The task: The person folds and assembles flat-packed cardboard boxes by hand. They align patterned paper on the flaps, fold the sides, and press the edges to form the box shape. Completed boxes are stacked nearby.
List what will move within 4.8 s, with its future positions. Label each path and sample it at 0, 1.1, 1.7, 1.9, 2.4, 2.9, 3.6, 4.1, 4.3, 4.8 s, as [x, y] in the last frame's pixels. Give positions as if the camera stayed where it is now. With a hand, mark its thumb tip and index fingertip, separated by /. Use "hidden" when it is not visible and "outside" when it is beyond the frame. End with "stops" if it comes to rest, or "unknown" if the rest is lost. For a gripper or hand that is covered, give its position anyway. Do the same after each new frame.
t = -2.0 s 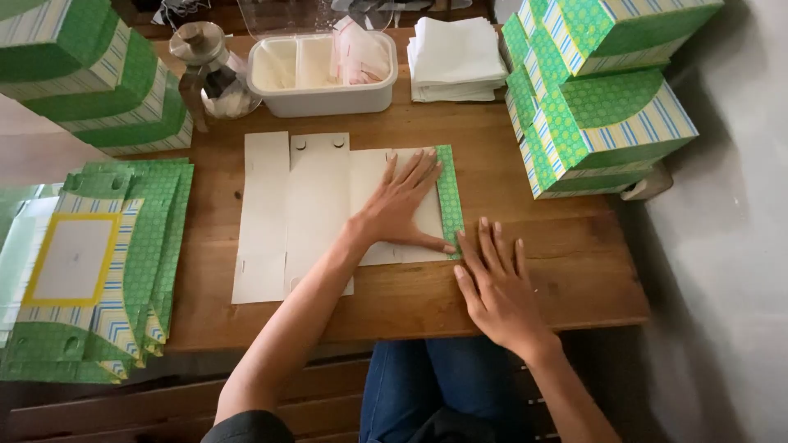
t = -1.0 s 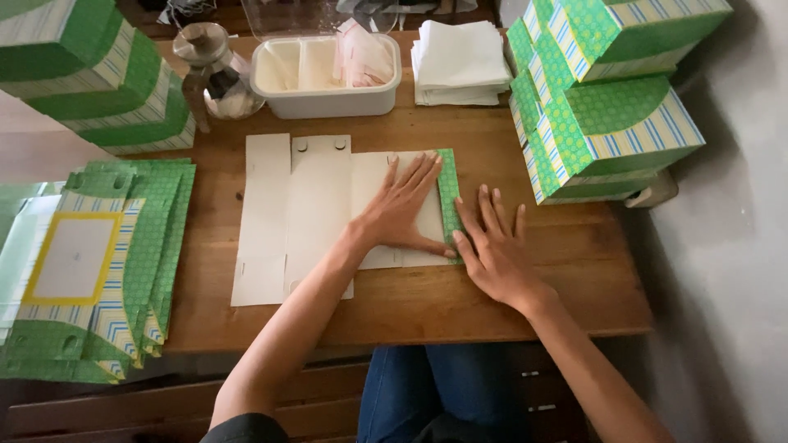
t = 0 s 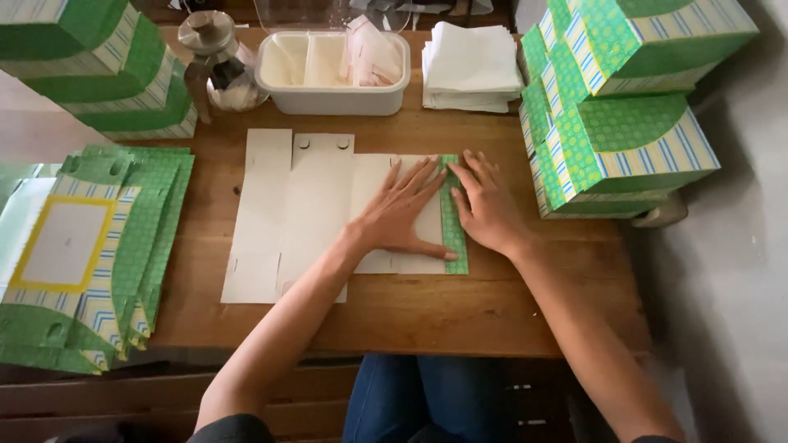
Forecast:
right hand: [453, 191]/[448, 165] [457, 239]/[468, 202] [450, 167]/[467, 138] [451, 160]/[468, 134] [458, 219]/[470, 184] [461, 247]/[472, 209] [452, 169]/[471, 140] [455, 219]/[470, 184] [461, 246]/[474, 208] [448, 180]/[469, 150]

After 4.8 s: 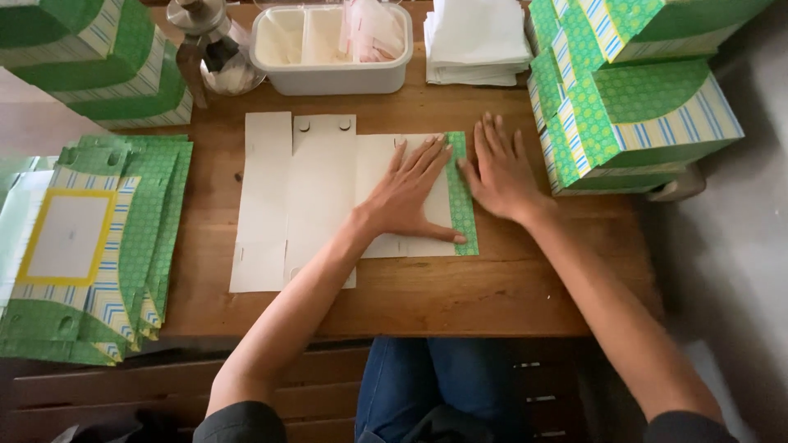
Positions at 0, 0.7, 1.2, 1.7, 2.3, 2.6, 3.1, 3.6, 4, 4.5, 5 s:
flat green patterned cardboard box blank: [355, 199] [354, 199] [354, 199] [354, 199] [354, 196] [373, 193] [361, 224] [354, 223] [355, 157] [359, 183] [373, 199]
left hand: [466, 246]/[452, 150] [466, 248]/[449, 143] [465, 248]/[451, 144] [458, 229]/[440, 131] [456, 201]/[439, 130] [408, 274]/[392, 174] [364, 344]/[333, 290] [294, 318]/[299, 302] [203, 125]/[192, 120] [283, 65]/[279, 35] [464, 222]/[445, 152]
right hand: [456, 158]/[476, 126] [456, 166]/[473, 132] [462, 219]/[474, 179] [463, 151]/[459, 120] [481, 170]/[473, 178] [474, 156]/[479, 156] [462, 181]/[467, 169] [468, 184]/[469, 166] [471, 161]/[497, 175] [474, 170]/[501, 183] [488, 165]/[494, 173]

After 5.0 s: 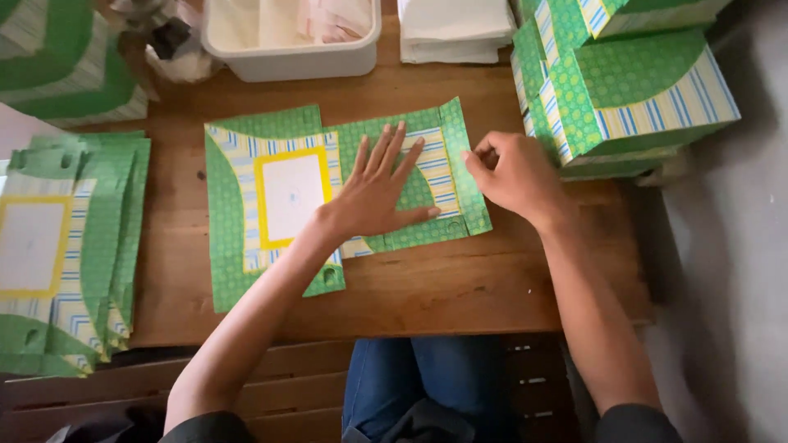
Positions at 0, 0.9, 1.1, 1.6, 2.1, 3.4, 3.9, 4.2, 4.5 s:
flat green patterned cardboard box blank: [345, 194] [329, 194] stops
left hand: [441, 216]/[421, 141] [438, 236]/[435, 156] stops
right hand: [465, 154]/[473, 161] [441, 208]/[436, 171] [439, 253]/[439, 210] [440, 223]/[441, 184] [436, 162]/[439, 128] [442, 202]/[439, 164] [437, 168]/[439, 135] [440, 222]/[439, 182] [444, 245]/[443, 203]

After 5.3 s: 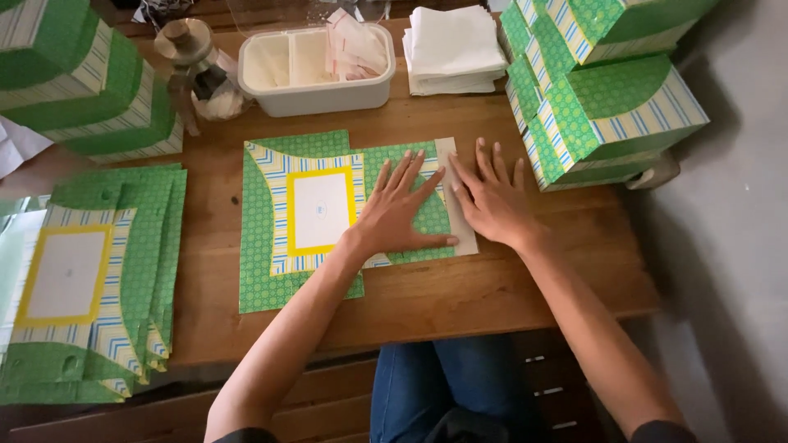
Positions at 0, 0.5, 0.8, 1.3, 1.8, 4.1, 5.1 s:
flat green patterned cardboard box blank: [357, 213] [355, 212] [355, 210] [355, 213] [369, 215] [435, 218] [424, 243]
left hand: [457, 249]/[445, 171] [457, 249]/[445, 170] [458, 247]/[446, 169] [454, 258]/[425, 147] [456, 253]/[433, 161] [432, 328]/[420, 272] [362, 163]/[357, 141]
right hand: [453, 182]/[449, 155] [462, 236]/[455, 202] [462, 231]/[457, 196] [467, 196]/[442, 189] [480, 199]/[469, 196] [465, 333]/[459, 335] [496, 344]/[496, 334]

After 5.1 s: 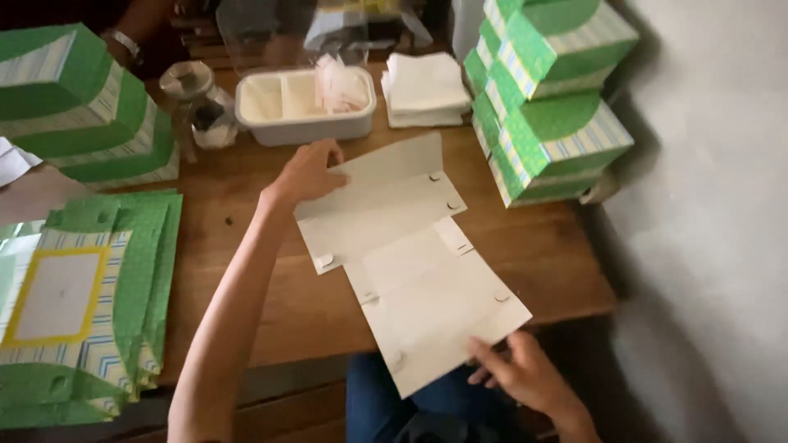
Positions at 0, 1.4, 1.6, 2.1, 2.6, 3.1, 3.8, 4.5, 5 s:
flat green patterned cardboard box blank: [404, 252] [403, 203] stops
left hand: [346, 183]/[341, 164] [459, 301]/[450, 247] [454, 305]/[457, 269] [453, 297]/[458, 271] [447, 298]/[457, 268] [448, 298]/[459, 269] [449, 298]/[458, 268] [453, 296]/[456, 271] [443, 298]/[450, 272]
right hand: [473, 340]/[473, 334] [463, 284]/[462, 277] [464, 281]/[462, 279] [465, 320]/[458, 289] [452, 299]/[453, 263] [451, 310]/[456, 269] [455, 303]/[452, 268] [461, 323]/[459, 284] [454, 298]/[453, 262]

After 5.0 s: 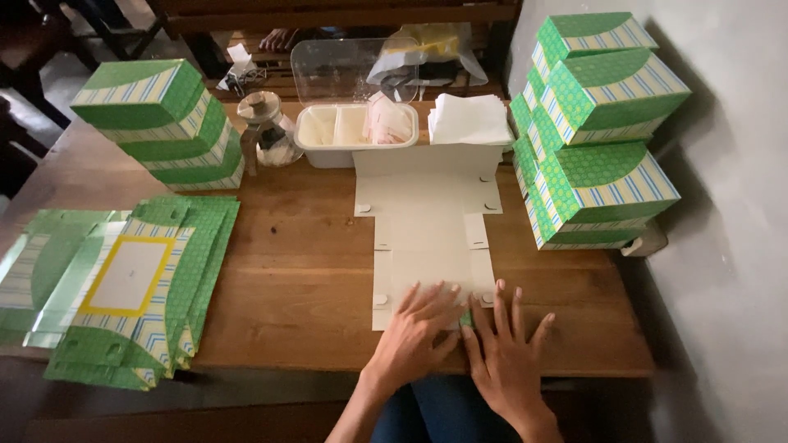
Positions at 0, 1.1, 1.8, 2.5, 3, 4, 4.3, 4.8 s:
left hand: [454, 330]/[464, 305] [393, 346]/[388, 317] [408, 350]/[398, 321] [406, 357]/[397, 320] [407, 355]/[396, 322] [412, 357]/[397, 323] [409, 346]/[394, 310] [413, 367]/[400, 329]
right hand: [466, 333]/[470, 296] [420, 330]/[433, 287] [415, 344]/[403, 309] stops

